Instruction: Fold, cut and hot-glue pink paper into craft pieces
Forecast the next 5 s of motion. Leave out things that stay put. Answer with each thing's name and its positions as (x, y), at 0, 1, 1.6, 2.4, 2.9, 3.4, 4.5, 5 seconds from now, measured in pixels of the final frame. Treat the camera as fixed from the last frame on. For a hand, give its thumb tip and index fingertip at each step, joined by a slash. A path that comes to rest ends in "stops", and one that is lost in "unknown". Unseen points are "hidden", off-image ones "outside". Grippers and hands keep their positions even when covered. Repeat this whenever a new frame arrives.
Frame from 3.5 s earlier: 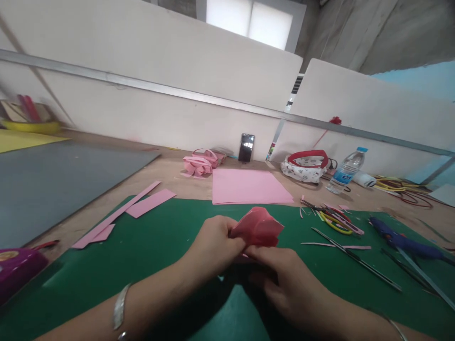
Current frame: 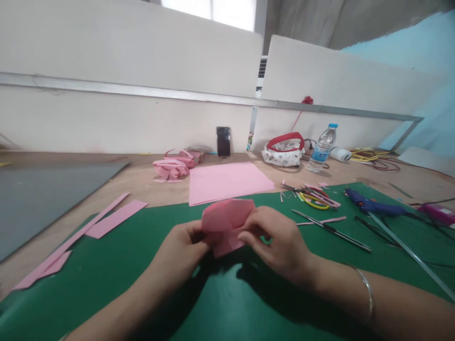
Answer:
folded pink paper piece: (227, 223) (226, 222) (229, 225) (230, 229) (230, 230) (231, 234) (231, 237) (230, 238)
left hand: (225, 235)/(226, 235) (210, 228)/(212, 227) (215, 232)/(224, 224) (218, 237)/(227, 219) (219, 240)/(224, 222) (221, 243)/(225, 223) (233, 244)/(243, 241) (232, 237)/(237, 231)
right hand: (243, 231)/(248, 236) (254, 227)/(241, 229) (258, 236)/(245, 234) (256, 234)/(248, 239) (243, 247)/(241, 247) (245, 251)/(235, 260) (250, 226)/(241, 231) (252, 221)/(245, 227)

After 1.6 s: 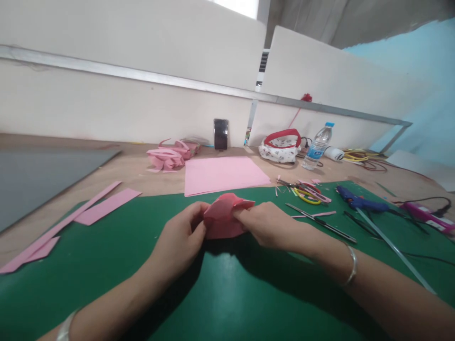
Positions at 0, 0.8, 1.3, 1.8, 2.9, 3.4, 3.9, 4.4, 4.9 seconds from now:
folded pink paper piece: (225, 216) (226, 219) (226, 220) (226, 224) (226, 226) (226, 227) (228, 218) (229, 220) (231, 220)
left hand: (210, 222)/(220, 214) (214, 226)/(223, 209) (214, 229)/(219, 213) (217, 232)/(220, 214) (228, 232)/(238, 230) (227, 226)/(233, 221) (226, 217)/(229, 223) (231, 226)/(230, 216) (226, 226)/(226, 212)
right hand: (252, 227)/(239, 225) (251, 224)/(243, 229) (238, 237)/(236, 237) (239, 240)/(230, 249) (245, 217)/(237, 221) (247, 211)/(241, 217) (247, 222)/(239, 223) (235, 219)/(233, 215) (235, 228)/(235, 216)

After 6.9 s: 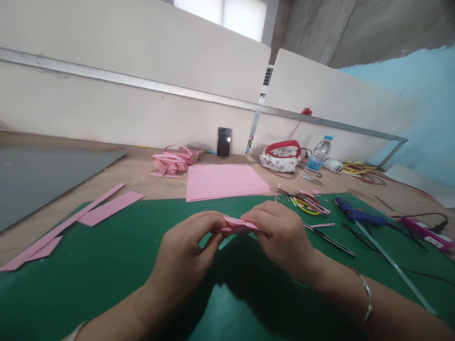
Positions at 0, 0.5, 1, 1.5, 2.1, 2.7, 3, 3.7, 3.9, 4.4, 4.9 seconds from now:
folded pink paper piece: (237, 225) (233, 229) (238, 213) (233, 223) (236, 228) (234, 234) (231, 237) (228, 237) (227, 236) (222, 231) (226, 231)
left hand: (224, 229)/(229, 236) (228, 231)/(226, 228) (217, 216)/(217, 218) unknown
right hand: (252, 219)/(243, 227) (249, 221)/(244, 231) (247, 221)/(248, 198) (254, 219)/(241, 213) (261, 217)/(239, 220) (258, 222)/(240, 218) (255, 227)/(243, 221) (236, 231)/(226, 229) (234, 230)/(228, 230) (235, 233)/(227, 225) (238, 230)/(234, 229)

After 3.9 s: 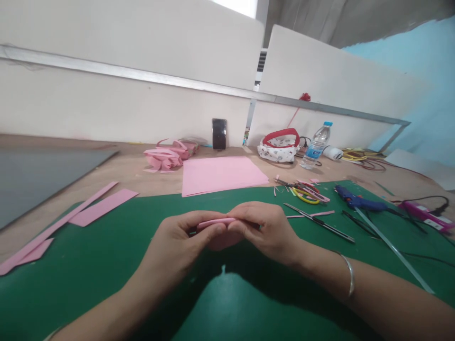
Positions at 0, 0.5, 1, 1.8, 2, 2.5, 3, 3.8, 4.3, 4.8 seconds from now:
left hand: (231, 223)/(231, 219) (223, 228)/(222, 213) (228, 225)/(222, 209) (224, 220)/(215, 222) (224, 219)/(214, 228) (222, 214)/(219, 223) (223, 215)/(214, 221) (211, 203)/(209, 216) (215, 204)/(213, 219) (215, 206)/(213, 216)
right hand: (229, 224)/(223, 224) (229, 227)/(221, 219) (233, 224)/(228, 223) (233, 220)/(226, 220) (231, 221)/(223, 225) (226, 223)/(222, 213) (227, 223)/(221, 225) (236, 213)/(228, 211) (236, 218)/(230, 222) (240, 214)/(238, 214)

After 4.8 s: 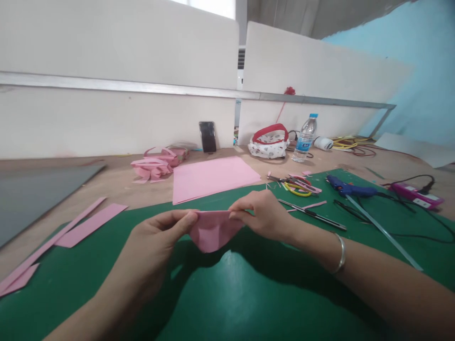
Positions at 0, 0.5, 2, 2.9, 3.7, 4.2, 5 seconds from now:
folded pink paper piece: (213, 229) (206, 223) (217, 229) (216, 238) (222, 249) (219, 241) (205, 216)
left hand: (201, 212)/(201, 221) (189, 210)/(192, 215) (209, 222)/(213, 215) (191, 224)/(203, 224) (222, 235)/(226, 238) (211, 233)/(221, 233) (201, 213)/(210, 206)
right hand: (230, 216)/(228, 216) (237, 205)/(225, 204) (233, 223)/(223, 222) (241, 221)/(222, 220) (216, 234)/(221, 242) (236, 226)/(224, 230) (230, 222)/(210, 204)

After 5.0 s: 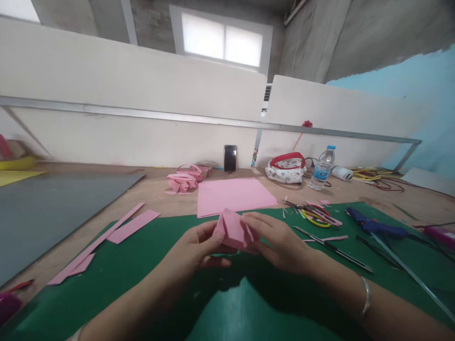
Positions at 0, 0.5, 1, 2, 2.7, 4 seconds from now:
folded pink paper piece: (233, 232) (245, 238) (242, 247) (245, 254) (241, 254) (230, 247)
right hand: (254, 242)/(238, 222) (250, 235)/(246, 220) (244, 249)/(241, 251) (251, 255)/(248, 250) (253, 252)/(243, 248) (263, 255)/(256, 254)

